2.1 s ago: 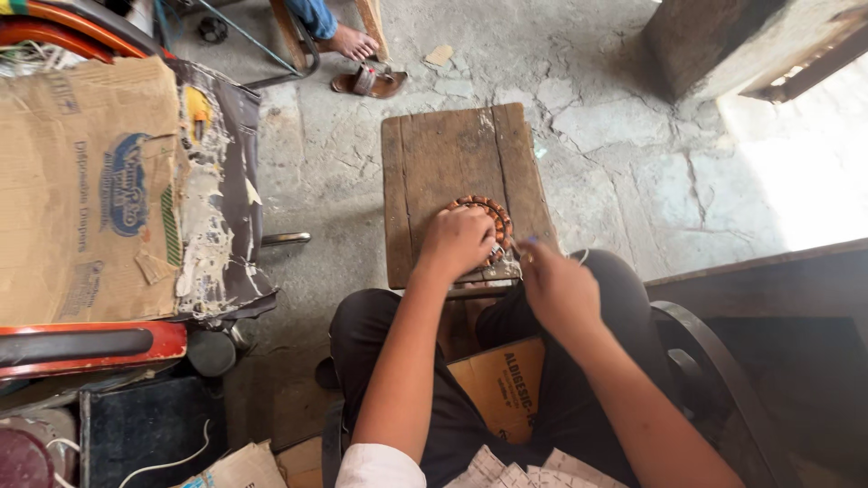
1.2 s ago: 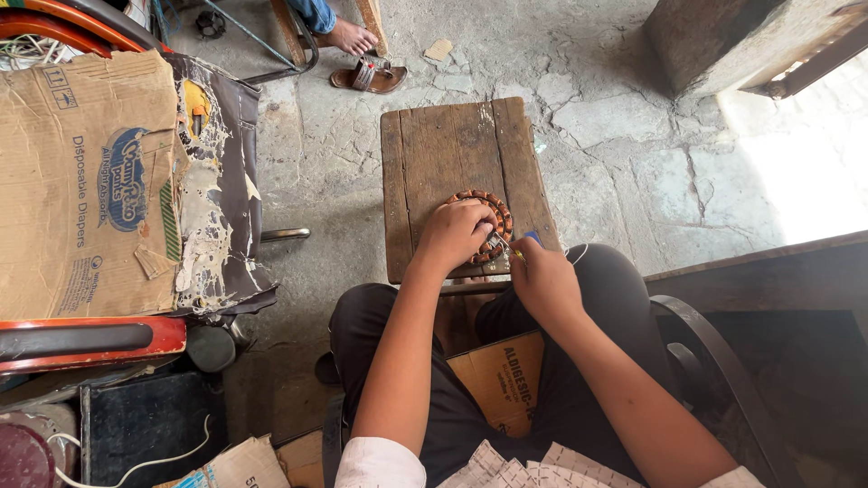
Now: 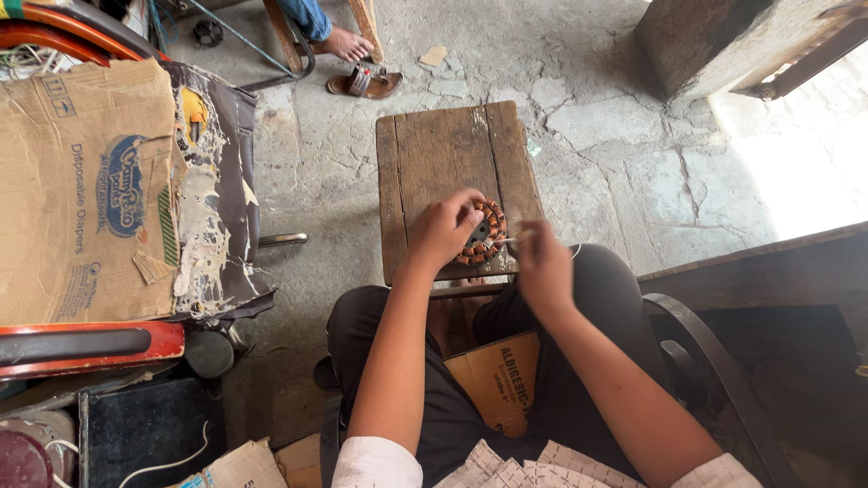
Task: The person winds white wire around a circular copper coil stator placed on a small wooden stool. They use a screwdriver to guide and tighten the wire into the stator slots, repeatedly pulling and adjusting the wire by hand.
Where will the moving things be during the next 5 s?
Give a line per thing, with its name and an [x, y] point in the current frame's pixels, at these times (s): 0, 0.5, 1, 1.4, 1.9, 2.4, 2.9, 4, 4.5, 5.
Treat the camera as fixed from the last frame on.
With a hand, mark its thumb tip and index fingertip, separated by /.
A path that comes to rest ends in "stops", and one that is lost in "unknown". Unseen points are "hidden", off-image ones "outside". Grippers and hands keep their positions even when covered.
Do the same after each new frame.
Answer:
small yellow-handled screwdriver: [513, 241] [575, 254] [653, 270] [515, 261] [508, 255] [502, 259] hidden hidden [852, 180] hidden
long white wire: [575, 252] [561, 246] [593, 299] [616, 305] [615, 304] [606, 304] [562, 263] hidden [575, 312] [556, 270]
left hand: [482, 214]/[481, 207] [489, 235]/[487, 226] [489, 246]/[490, 237] [487, 239]/[486, 232] [487, 239]/[486, 233] [488, 241]/[487, 234] [482, 224]/[482, 218] [491, 239]/[489, 233] [486, 241]/[486, 234] [546, 255]/[542, 229]
right hand: [528, 237]/[529, 229] [826, 226]/[828, 217] [642, 274]/[657, 265] [512, 260]/[515, 251] [512, 258]/[512, 258] [501, 260]/[511, 257] [599, 210]/[597, 205] unknown

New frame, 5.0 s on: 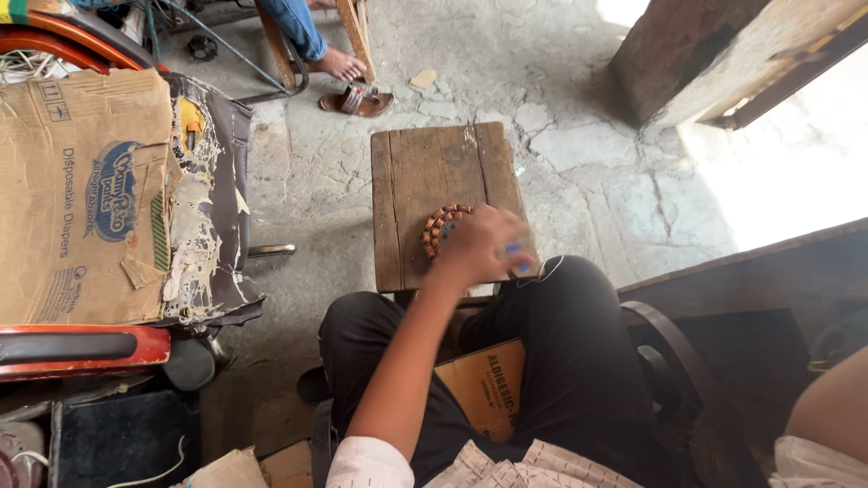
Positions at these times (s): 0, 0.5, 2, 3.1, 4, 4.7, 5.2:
long white wire: [542, 274] [580, 317] [575, 274] [567, 270] stops
left hand: [533, 261]/[529, 237] [716, 409]/[680, 398] [476, 251]/[474, 245] [480, 258]/[473, 248] [479, 258]/[473, 248] [479, 257]/[473, 247] [479, 258]/[475, 241]
right hand: [758, 166]/[775, 145] [791, 154]/[801, 129] [496, 274]/[500, 260] [493, 274]/[495, 272] [491, 270]/[497, 266] [489, 274]/[494, 270] [484, 268]/[493, 264]

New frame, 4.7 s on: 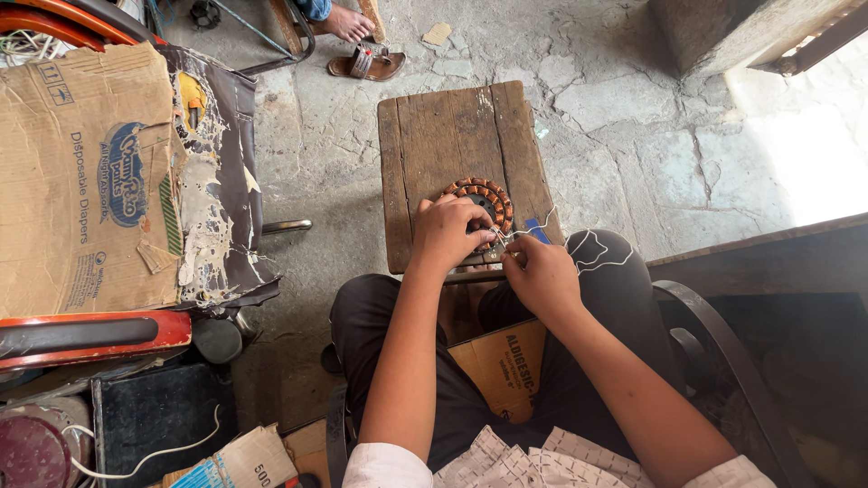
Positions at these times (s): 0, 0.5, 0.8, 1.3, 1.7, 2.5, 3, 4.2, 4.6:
small yellow-handled screwdriver: [513, 253] [506, 244] [515, 252] [513, 252] [518, 235] [525, 219] [509, 220] [527, 231] [679, 222]
long white wire: [590, 251] [591, 251] [591, 251] [593, 252] [597, 252] [596, 252] [596, 256] [612, 255] [553, 259]
left hand: [494, 238]/[487, 227] [494, 238]/[490, 220] [494, 232]/[490, 224] [493, 231]/[484, 228] [492, 226]/[490, 223] [502, 228]/[503, 221] [498, 221]/[496, 218] [492, 229]/[479, 223] [511, 226]/[505, 227]
right hand: [505, 256]/[511, 251] [499, 249]/[510, 244] [509, 256]/[518, 250] [505, 256]/[513, 251] [522, 241]/[522, 235] [509, 233]/[518, 216] [500, 228]/[510, 218] [537, 220]/[535, 232] [660, 206]/[653, 232]

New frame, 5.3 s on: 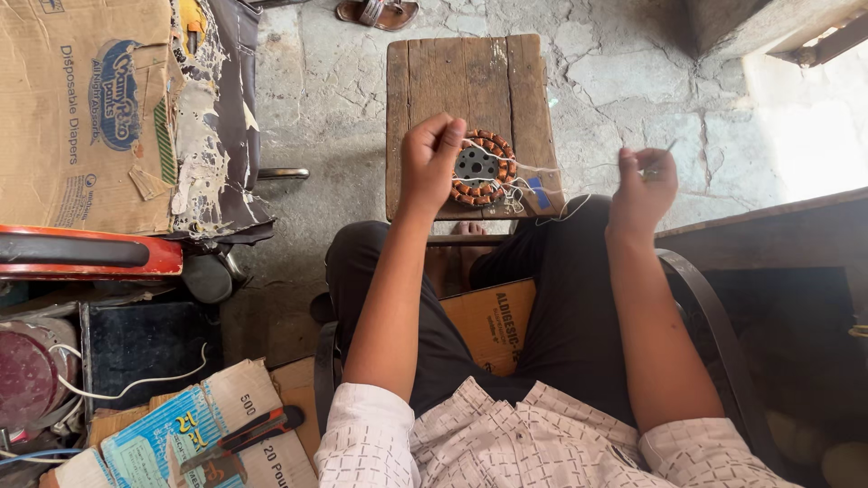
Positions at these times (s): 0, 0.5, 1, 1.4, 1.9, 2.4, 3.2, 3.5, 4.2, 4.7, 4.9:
small yellow-handled screwdriver: [654, 165] [687, 157] [721, 149] [748, 143] [516, 177] [511, 179] [503, 183] [495, 180] [523, 162] [523, 164] [537, 157]
long white wire: [532, 174] [538, 191] [537, 187] [546, 195] [509, 124] [464, 154] [580, 201] [575, 206] [584, 199] [494, 188] [513, 187]
left hand: [468, 121]/[457, 151] [518, 170]/[505, 175] [542, 170]/[524, 172] [471, 146]/[466, 152] [461, 158]/[455, 155] [484, 139]/[481, 145] [464, 154]/[463, 152] [461, 154]/[458, 151] [496, 181]/[500, 176] [494, 159]/[486, 154] [485, 189]/[490, 173]
right hand: [626, 148]/[635, 160] [582, 167]/[582, 181] [556, 185]/[604, 138] [735, 119]/[735, 129] [509, 181]/[520, 170] [500, 188]/[504, 170] [494, 186]/[499, 178] [501, 184]/[505, 183] [511, 173]/[518, 167] [504, 176]/[510, 174] [513, 167]/[517, 167]

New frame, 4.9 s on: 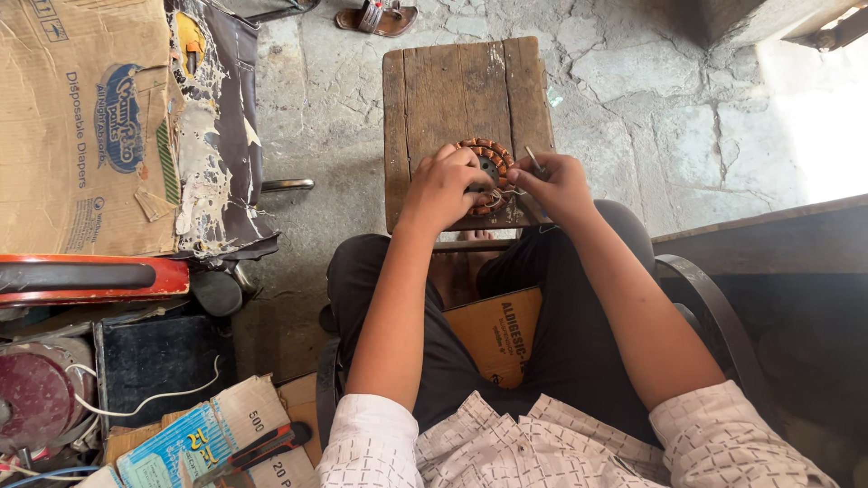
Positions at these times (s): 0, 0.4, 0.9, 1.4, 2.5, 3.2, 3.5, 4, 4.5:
small yellow-handled screwdriver: [537, 165] [500, 189] [576, 156] [517, 179] [527, 170] [643, 137] [519, 164] [642, 130] [519, 176]
long white wire: [513, 197] [583, 208] [536, 188] [506, 169] [515, 174] [543, 184] [515, 160] [540, 185] [506, 170]
left hand: [484, 201]/[488, 185] [482, 169]/[482, 172] [507, 192]/[506, 186] [508, 155]/[499, 147] [516, 162]/[509, 158] [508, 172]/[501, 172] [505, 157]/[502, 154] [506, 183]/[504, 177] [503, 155]/[499, 153]
right hand: [512, 176]/[517, 175] [491, 203]/[499, 182] [544, 151]/[547, 158] [497, 182]/[512, 184] [503, 184]/[517, 165] [628, 121]/[629, 123] [504, 184]/[506, 166] [608, 119]/[613, 120] [505, 186]/[513, 165]

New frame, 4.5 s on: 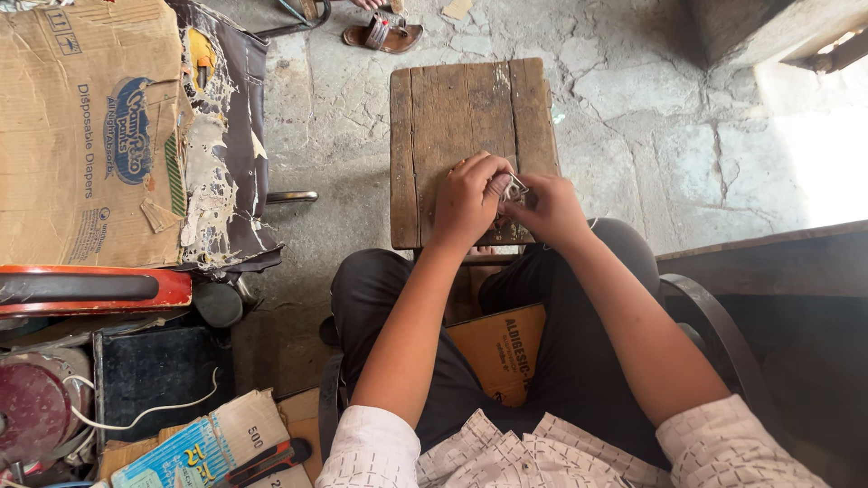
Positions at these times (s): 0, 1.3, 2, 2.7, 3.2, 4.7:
small yellow-handled screwdriver: [525, 194] [592, 158] [576, 156] [564, 154] [519, 188] [532, 172]
long white wire: [513, 188] [536, 187] [537, 196] [535, 199] [552, 166] [504, 202]
left hand: [511, 174]/[507, 172] [503, 189]/[503, 182] [505, 208]/[504, 204] [495, 204]/[497, 201] [501, 197]/[493, 193] [508, 183]/[499, 181]
right hand: [511, 203]/[519, 183] [569, 150]/[574, 143] [552, 156]/[566, 140] [540, 164]/[547, 158] [500, 211]/[512, 185] [520, 189]/[529, 179]

